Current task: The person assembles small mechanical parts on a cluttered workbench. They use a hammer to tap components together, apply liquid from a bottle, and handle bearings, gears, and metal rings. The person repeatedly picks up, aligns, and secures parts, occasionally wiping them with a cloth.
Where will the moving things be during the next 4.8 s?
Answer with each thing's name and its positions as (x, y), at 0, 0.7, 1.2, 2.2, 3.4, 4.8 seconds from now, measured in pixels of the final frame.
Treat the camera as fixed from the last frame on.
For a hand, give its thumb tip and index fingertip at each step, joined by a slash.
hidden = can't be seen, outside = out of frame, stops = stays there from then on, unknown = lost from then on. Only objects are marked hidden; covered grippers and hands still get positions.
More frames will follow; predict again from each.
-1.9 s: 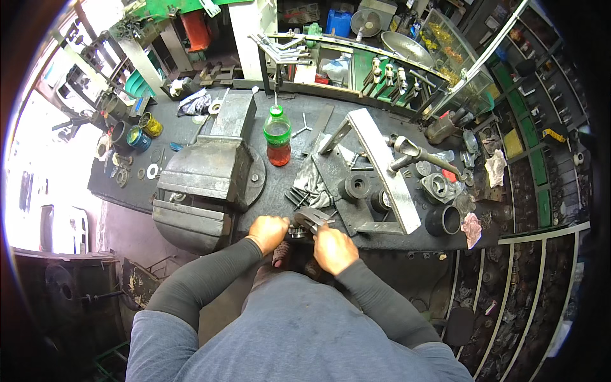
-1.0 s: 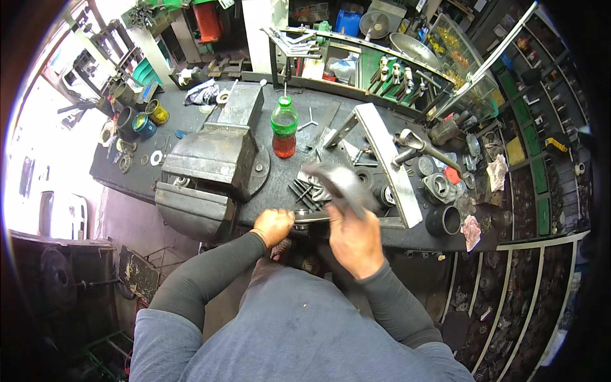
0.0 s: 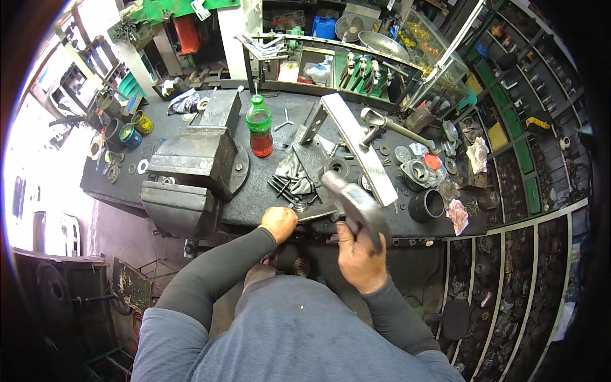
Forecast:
claw hammer with blue handle: (357, 208) (330, 225) (325, 219) (308, 230) (286, 221) (296, 186)
flat metal plate: (316, 214) (283, 196) (278, 203) (289, 203) (283, 192) (288, 204)
left hand: (289, 220)/(286, 219) (266, 215)/(263, 212) (271, 228)/(267, 225) (286, 230)/(275, 218) (261, 201)/(260, 198) (271, 206)/(270, 208)
right hand: (338, 226)/(345, 217) (322, 242)/(327, 235) (321, 238)/(328, 234) (306, 241)/(314, 240) (285, 234)/(293, 233) (297, 198)/(307, 192)

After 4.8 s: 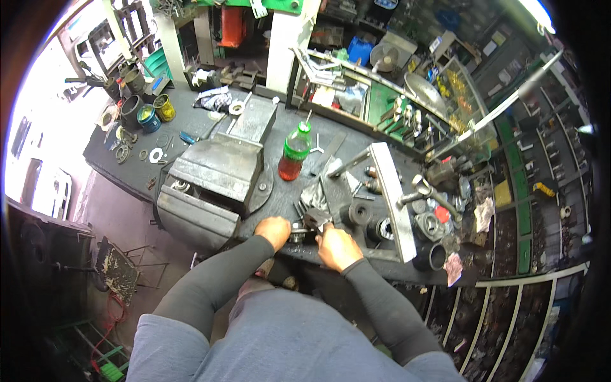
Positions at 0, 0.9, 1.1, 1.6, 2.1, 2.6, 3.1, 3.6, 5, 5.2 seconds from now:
claw hammer with blue handle: (318, 219) (326, 208) (356, 200) (337, 223) (316, 250) (339, 252) (335, 243) (328, 249) (314, 246) (316, 245)
flat metal plate: (300, 229) (304, 230) (309, 228) (308, 228) (318, 233) (311, 241) (295, 209) (283, 212) (302, 215) (301, 231)
left hand: (282, 228)/(280, 229) (288, 227)/(285, 228) (282, 231)/(280, 232) (285, 226)/(282, 225) (286, 233)/(281, 231) (285, 241)/(281, 232) (271, 217)/(266, 220) (265, 233)/(261, 230) (276, 226)/(280, 221) (277, 243)/(279, 236)
right hand: (317, 232)/(327, 226) (322, 234)/(332, 232) (329, 216)/(342, 202) (322, 235)/(331, 233) (320, 263)/(326, 254) (331, 263)/(337, 263) (327, 256)/(332, 258) (321, 260)/(330, 261) (310, 256)/(316, 260) (312, 256)/(318, 257)

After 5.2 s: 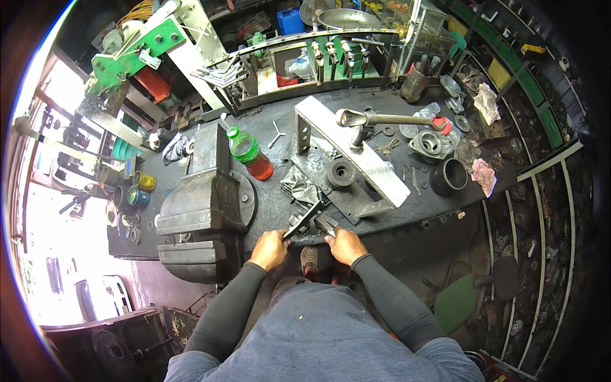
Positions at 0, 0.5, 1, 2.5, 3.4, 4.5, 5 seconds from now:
claw hammer with blue handle: (327, 225) (332, 227) (317, 218) (349, 240) (343, 242) (349, 226) (345, 225)
flat metal plate: (303, 220) (315, 206) (296, 215) (270, 219) (270, 219) (290, 213) (319, 206)
round metal gear assembly: (299, 223) (299, 223) (305, 229) (320, 219) (304, 235) (312, 222) (312, 222)
left hand: (287, 241)/(288, 234) (297, 222)/(299, 214) (289, 236)/(286, 230) (319, 226)/(329, 214) (308, 242)/(306, 216) (285, 236)/(276, 230) (303, 227)/(303, 217)
right hand: (328, 237)/(336, 235) (327, 238)/(336, 238) (309, 231)/(321, 231) (345, 249)/(355, 247) (334, 257)/(350, 260) (346, 237)/(355, 238) (341, 238)/(351, 239)

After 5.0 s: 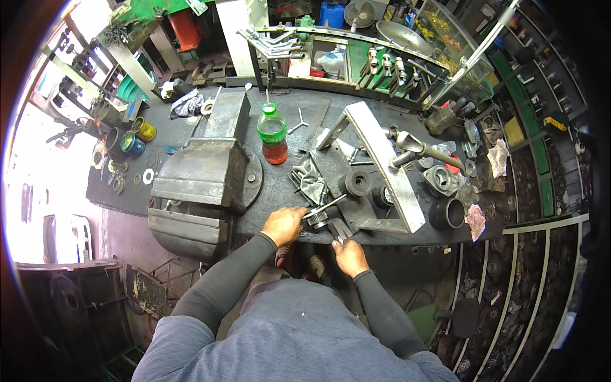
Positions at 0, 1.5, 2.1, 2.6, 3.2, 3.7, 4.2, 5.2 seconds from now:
claw hammer with blue handle: (340, 231) (324, 224) (334, 238) (343, 213) (356, 178) (336, 223) (341, 215) (337, 228)
flat metal plate: (324, 207) (316, 227) (331, 212) (327, 216) stops
left hand: (300, 223)/(302, 213) (298, 233)/(296, 227) (311, 231)/(308, 230) (309, 234)/(308, 233) (305, 231)/(300, 229) (306, 231)/(304, 228) (310, 230)/(304, 228) (304, 226)/(298, 220)
right hand: (334, 242)/(342, 246) (326, 233)/(339, 237) (342, 251)/(353, 248) (345, 231)/(356, 232) (339, 201)/(350, 191) (335, 234)/(346, 239) (337, 227)/(349, 238) (334, 238)/(344, 246)

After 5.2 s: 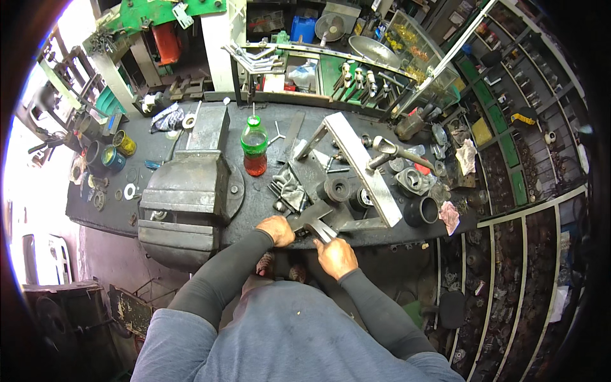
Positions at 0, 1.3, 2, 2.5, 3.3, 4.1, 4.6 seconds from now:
claw hammer with blue handle: (321, 230) (376, 250) (386, 240) stops
flat metal plate: (307, 217) (253, 207) (252, 221) stops
round metal gear assembly: (301, 230) (301, 230) (301, 230) (297, 224) (321, 263) (359, 296) (454, 199)
left hand: (286, 232)/(280, 228) (260, 236)/(249, 216) (253, 177)/(250, 180) (249, 179)/(247, 180) (311, 253)/(311, 244) (345, 301)/(357, 274) (335, 271)/(330, 254)
right hand: (317, 241)/(327, 248) (370, 261)/(379, 251) (358, 237)/(363, 233) (288, 234)/(305, 217) (308, 274)/(318, 248) (339, 301)/(355, 275) (439, 203)/(445, 196)

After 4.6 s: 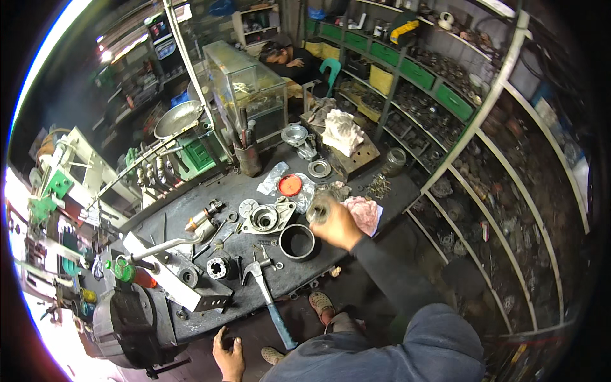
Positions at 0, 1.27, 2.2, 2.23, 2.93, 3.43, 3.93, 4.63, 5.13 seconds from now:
small ball bearing: (181, 314) (184, 308) outside (191, 376) hidden hidden hidden hidden (168, 300)
dirty grey cloth: (181, 283) (181, 283) (144, 288) (139, 284) (178, 288) (171, 290) (183, 287) (188, 295) (185, 296)
left hand: (237, 340)/(224, 328) (192, 310)/(186, 300) (207, 381)/(202, 377) (202, 374)/(197, 370) (190, 302)/(188, 293) (172, 301)/(166, 297) (178, 277)/(183, 281) (182, 285)/(184, 285) (179, 294)/(181, 290)
right hand: (313, 222)/(318, 207) (255, 325)/(246, 312) (146, 286)/(146, 281) (144, 282)/(145, 278) (196, 299)/(195, 286) (176, 289)/(178, 283) (181, 280)/(185, 277) (184, 285)/(189, 279) (189, 285)/(186, 287)

